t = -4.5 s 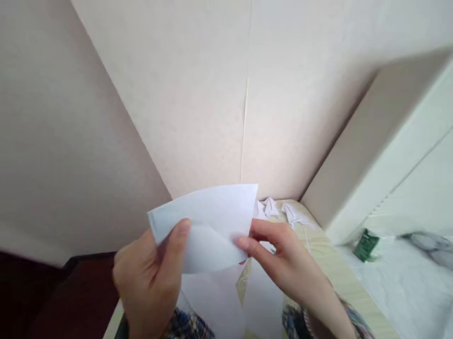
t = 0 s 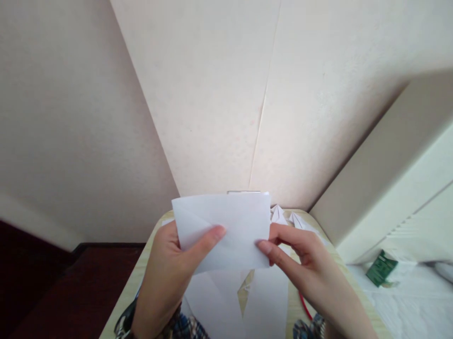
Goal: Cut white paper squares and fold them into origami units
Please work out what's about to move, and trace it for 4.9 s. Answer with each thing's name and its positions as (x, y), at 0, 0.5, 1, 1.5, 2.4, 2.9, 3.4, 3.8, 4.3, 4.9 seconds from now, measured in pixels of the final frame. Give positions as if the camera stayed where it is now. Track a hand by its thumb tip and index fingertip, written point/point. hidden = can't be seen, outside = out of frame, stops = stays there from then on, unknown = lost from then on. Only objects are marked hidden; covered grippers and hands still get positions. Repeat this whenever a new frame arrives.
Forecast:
creased white paper sheet: (223, 232) (231, 245) (212, 235) (209, 233) (204, 228) (225, 218) (238, 204) (205, 203) (167, 203) (175, 203)
red-handled scissors: (313, 300) (313, 300) (313, 300) (303, 288) (274, 216) (288, 218) (299, 218) (276, 225) (242, 264) (229, 269)
left hand: (225, 227)/(218, 228) (231, 231)/(228, 236) (218, 227)/(212, 231) unknown
right hand: (256, 239)/(271, 266) (265, 230)/(276, 261) (287, 254)/(275, 261) (313, 299)/(304, 288) (253, 219)/(262, 201) (253, 221)/(266, 207) (270, 212)/(284, 202) (264, 224)/(270, 212) (259, 282)/(223, 246) (232, 284)/(215, 252)

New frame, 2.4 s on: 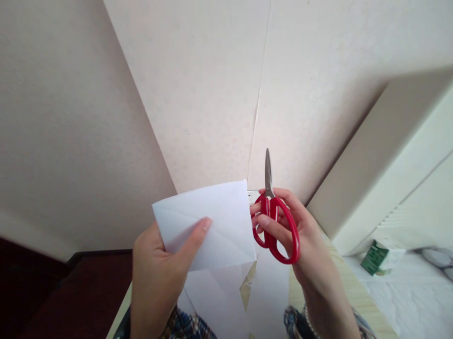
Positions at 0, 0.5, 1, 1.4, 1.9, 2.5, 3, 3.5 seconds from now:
creased white paper sheet: (207, 226) (226, 215) (238, 202) (206, 203) (170, 204) (177, 204) (183, 206) (185, 205)
red-handled scissors: (271, 207) (281, 211) (296, 211) (280, 217) (250, 255) (243, 258) stops
left hand: (208, 216)/(201, 223) (219, 217)/(209, 203) (238, 229)/(233, 223) (228, 223)/(227, 234) (211, 219)/(209, 228) (218, 221)/(212, 224) (219, 223)/(220, 222) (222, 223)/(221, 224)
right hand: (252, 215)/(260, 198) (252, 216)/(264, 203) (268, 208)/(280, 198) (263, 218)/(267, 207) (261, 271)/(225, 243) (236, 273)/(218, 248) (235, 270)/(218, 249) (239, 274)/(219, 252)

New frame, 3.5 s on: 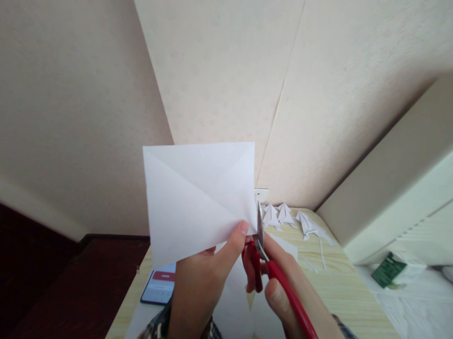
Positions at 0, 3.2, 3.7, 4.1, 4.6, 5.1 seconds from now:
creased white paper sheet: (201, 199) (205, 215) (208, 218) (223, 227) (245, 241) (238, 271)
red-handled scissors: (264, 261) (268, 267) (275, 265) (289, 262) (311, 274) (314, 290)
left hand: (239, 221)/(238, 221) (242, 222)/(227, 223) (247, 225)/(233, 227) unknown
right hand: (265, 280)/(234, 251) (269, 302)/(236, 273) (272, 292)/(238, 258) (286, 283)/(258, 262) (325, 311)/(292, 282) (325, 313)/(284, 300)

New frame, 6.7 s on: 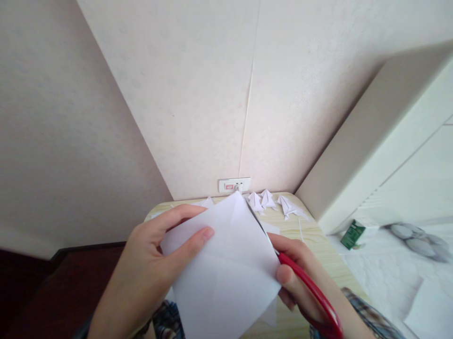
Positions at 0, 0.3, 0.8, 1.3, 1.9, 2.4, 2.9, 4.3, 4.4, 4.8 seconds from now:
creased white paper sheet: (221, 266) (226, 269) (225, 269) (225, 268) (229, 271) (201, 254) (209, 243) (230, 201) (231, 200) (235, 194)
red-handled scissors: (281, 257) (282, 259) (283, 260) (282, 257) (282, 253) (269, 252) hidden (275, 244) stops
left hand: (213, 222)/(215, 221) (215, 224)/(217, 217) (215, 227)/(221, 216) (216, 231)/(221, 218) (218, 233)/(223, 223) (193, 219)/(198, 211) (200, 218)/(200, 211) (218, 224)/(205, 186) (218, 224)/(204, 187) (222, 226)/(198, 178)
right hand: (277, 270)/(263, 277) (279, 277)/(263, 275) (281, 279)/(263, 278) (278, 273)/(269, 276) (272, 258)/(261, 262) (275, 253)/(263, 245) (234, 218)/(228, 225) (257, 185)/(265, 204) (258, 185)/(266, 205) (264, 186)/(269, 204)

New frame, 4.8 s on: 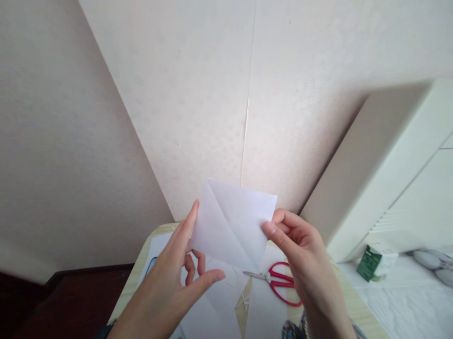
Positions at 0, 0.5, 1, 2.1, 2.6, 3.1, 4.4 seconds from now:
creased white paper sheet: (234, 226) (239, 228) (235, 227) (217, 245) (183, 226) (229, 261) (233, 235)
right hand: (261, 219)/(268, 237) (268, 218)/(276, 243) (266, 218)/(267, 242) (257, 252)/(262, 257) (256, 239)/(259, 241) (254, 249)/(250, 243) (257, 235)/(252, 253)

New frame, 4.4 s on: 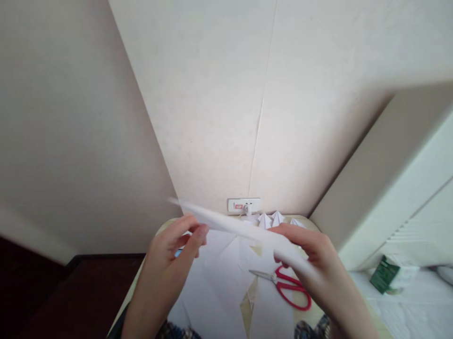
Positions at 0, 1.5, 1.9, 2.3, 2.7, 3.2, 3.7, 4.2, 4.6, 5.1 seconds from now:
creased white paper sheet: (244, 233) (238, 268) (238, 262) (255, 267) (255, 268) (255, 266) (250, 264) (262, 276) (256, 279) (252, 283)
right hand: (268, 234)/(263, 252) (252, 273)/(233, 214) (254, 266)/(240, 209) (255, 243)/(253, 242) (257, 240)/(257, 244) (258, 236)/(266, 253) (257, 245)/(265, 263) (263, 239)/(257, 237) (260, 244)/(260, 234) (276, 232)/(292, 246)

